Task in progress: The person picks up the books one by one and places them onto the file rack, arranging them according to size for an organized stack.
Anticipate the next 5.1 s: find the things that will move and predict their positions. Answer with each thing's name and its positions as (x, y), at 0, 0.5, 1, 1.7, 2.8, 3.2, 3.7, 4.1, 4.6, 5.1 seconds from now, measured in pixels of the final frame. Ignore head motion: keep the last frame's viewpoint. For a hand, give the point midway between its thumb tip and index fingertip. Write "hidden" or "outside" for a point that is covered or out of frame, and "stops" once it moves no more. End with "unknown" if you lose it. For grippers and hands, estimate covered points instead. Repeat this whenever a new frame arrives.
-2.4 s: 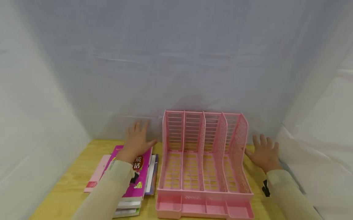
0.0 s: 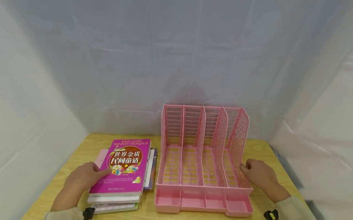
magenta fairy-tale book: (122, 165) (122, 164) (122, 166) (123, 168) (111, 155) (112, 151) (110, 151) (110, 151) (109, 151) (113, 155)

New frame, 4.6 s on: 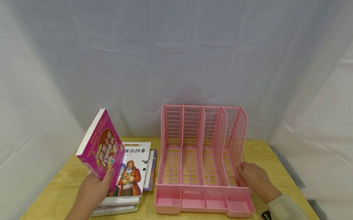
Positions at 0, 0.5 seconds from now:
left hand: (108, 164) (114, 157)

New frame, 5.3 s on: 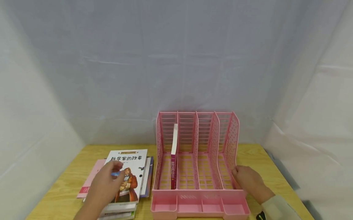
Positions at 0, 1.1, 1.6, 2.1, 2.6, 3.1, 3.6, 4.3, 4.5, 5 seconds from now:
white book with scientist illustration: (119, 175) (119, 176) (120, 176) (109, 175) (112, 152) (111, 156) (113, 156) (111, 156) stops
left hand: (123, 167) (103, 180) (103, 177) (88, 176) (102, 159) (109, 161) stops
right hand: (227, 170) (227, 170) (228, 166) (228, 165) (228, 165) (229, 166) (228, 166) (230, 156) (230, 157) (229, 159)

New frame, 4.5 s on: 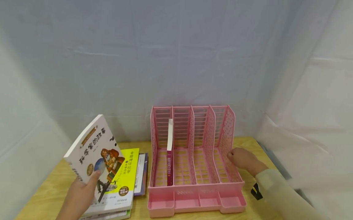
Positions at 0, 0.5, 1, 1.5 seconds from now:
white book with scientist illustration: (97, 157) (97, 157) (104, 158) hidden

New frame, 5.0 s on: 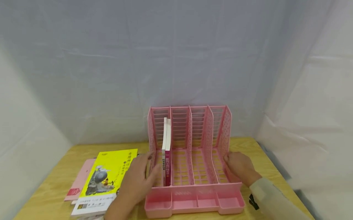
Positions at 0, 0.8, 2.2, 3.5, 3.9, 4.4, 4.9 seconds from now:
yellow mythology book: (108, 180) (108, 180) (110, 180) (101, 144) (114, 149) (128, 149) (126, 149)
left hand: (153, 155) (90, 177) (95, 180) (94, 153) (107, 160) (123, 160) (123, 162)

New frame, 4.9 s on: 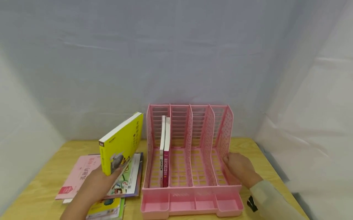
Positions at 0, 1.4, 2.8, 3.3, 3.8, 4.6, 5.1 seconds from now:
magenta fairy-tale book: (167, 152) (167, 152) (167, 152) (167, 152) (167, 152) (174, 151) (175, 151)
white book with scientist illustration: (162, 150) (162, 150) (162, 150) (162, 150) (162, 150) (171, 152) (171, 150)
yellow mythology book: (122, 148) (111, 149) (87, 138) (108, 155) (135, 151) (165, 146) (166, 149)
left hand: (119, 161) (114, 162) (102, 145) (133, 152) unknown

